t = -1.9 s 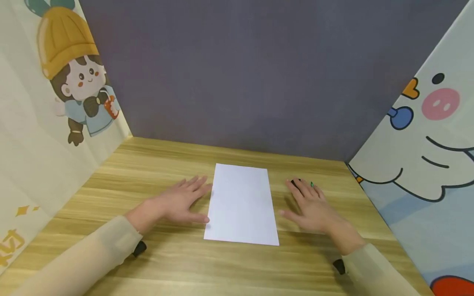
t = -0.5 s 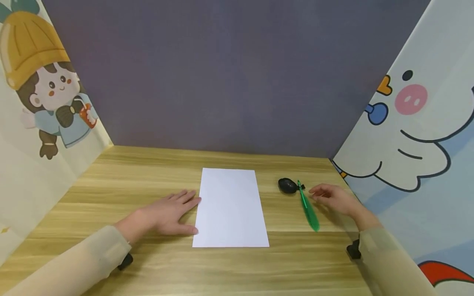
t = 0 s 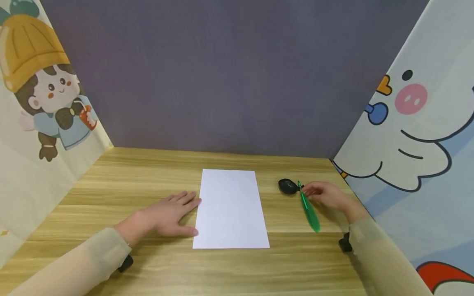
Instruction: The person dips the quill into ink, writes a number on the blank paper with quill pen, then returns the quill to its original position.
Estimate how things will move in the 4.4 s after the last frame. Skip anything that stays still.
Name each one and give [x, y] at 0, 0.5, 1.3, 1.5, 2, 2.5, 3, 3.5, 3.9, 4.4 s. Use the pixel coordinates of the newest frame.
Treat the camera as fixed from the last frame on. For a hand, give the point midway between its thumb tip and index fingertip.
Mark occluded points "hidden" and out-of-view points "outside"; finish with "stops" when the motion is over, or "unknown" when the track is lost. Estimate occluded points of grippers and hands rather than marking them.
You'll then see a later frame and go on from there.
green feather quill pen: [308, 207] [309, 208] [306, 206] [306, 206] [310, 198] [317, 182] [322, 170] [322, 166] [322, 165] [317, 166]
right hand: [308, 196] [306, 197] [307, 196] [309, 196] [311, 190] [309, 186] [311, 181] [310, 177] [308, 177] [305, 176]

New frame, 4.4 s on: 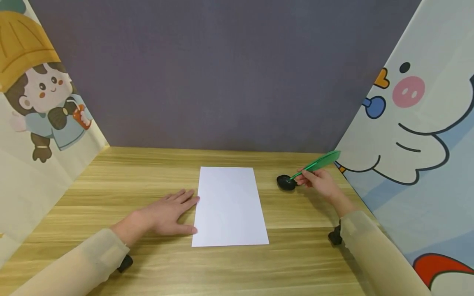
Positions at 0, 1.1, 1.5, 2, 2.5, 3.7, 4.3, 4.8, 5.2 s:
green feather quill pen: [316, 164] [312, 167] [313, 166] [300, 164] [284, 161] [263, 160] [257, 160] [256, 159] [253, 159]
right hand: [303, 172] [300, 175] [299, 173] [287, 170] [272, 168] [252, 166] [247, 166] [245, 165] [242, 165]

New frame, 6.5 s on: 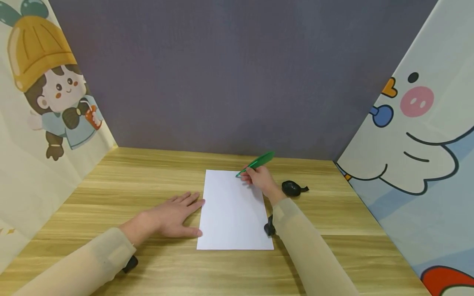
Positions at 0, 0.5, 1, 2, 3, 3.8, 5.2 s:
right hand: [247, 169] [247, 169] [247, 169] [245, 171] [243, 171] [241, 173] [238, 175]

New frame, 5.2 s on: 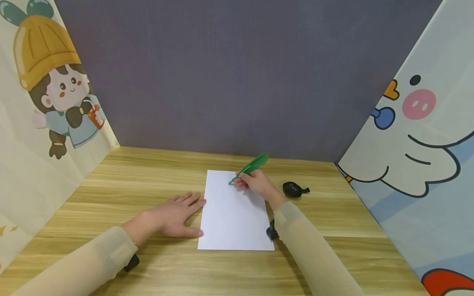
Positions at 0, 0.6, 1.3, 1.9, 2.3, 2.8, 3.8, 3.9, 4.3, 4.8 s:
green feather quill pen: [250, 168] [248, 168] [247, 170] [246, 172] [246, 173] [246, 175] [246, 178] [246, 179] stops
right hand: [240, 175] [237, 177] [237, 179] [236, 182] [236, 184] [235, 186] [236, 190] [235, 190] [236, 193] [235, 195]

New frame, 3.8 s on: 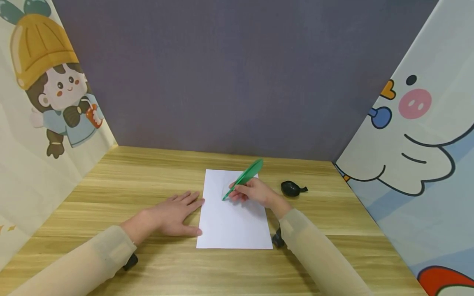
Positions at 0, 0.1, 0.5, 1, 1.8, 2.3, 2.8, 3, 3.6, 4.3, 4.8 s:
green feather quill pen: [244, 178] [244, 178] [244, 180] [244, 182] [245, 186] [246, 187] [247, 188] [248, 189] [249, 191] [255, 192] [263, 191]
right hand: [234, 189] [234, 189] [234, 192] [234, 195] [235, 199] [236, 200] [237, 203] [237, 203] [240, 204] [246, 205] [253, 205]

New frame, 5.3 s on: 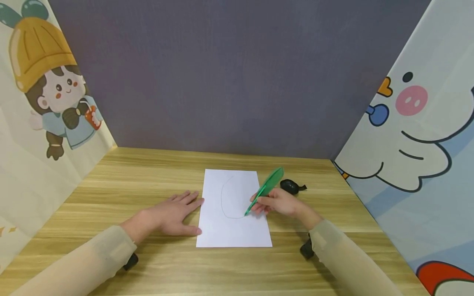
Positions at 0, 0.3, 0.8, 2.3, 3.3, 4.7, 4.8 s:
green feather quill pen: [265, 189] [266, 188] [267, 188] [269, 181] [267, 176] [258, 173] [257, 173]
right hand: [256, 203] [257, 201] [259, 201] [261, 192] [257, 187] [249, 183] [248, 183]

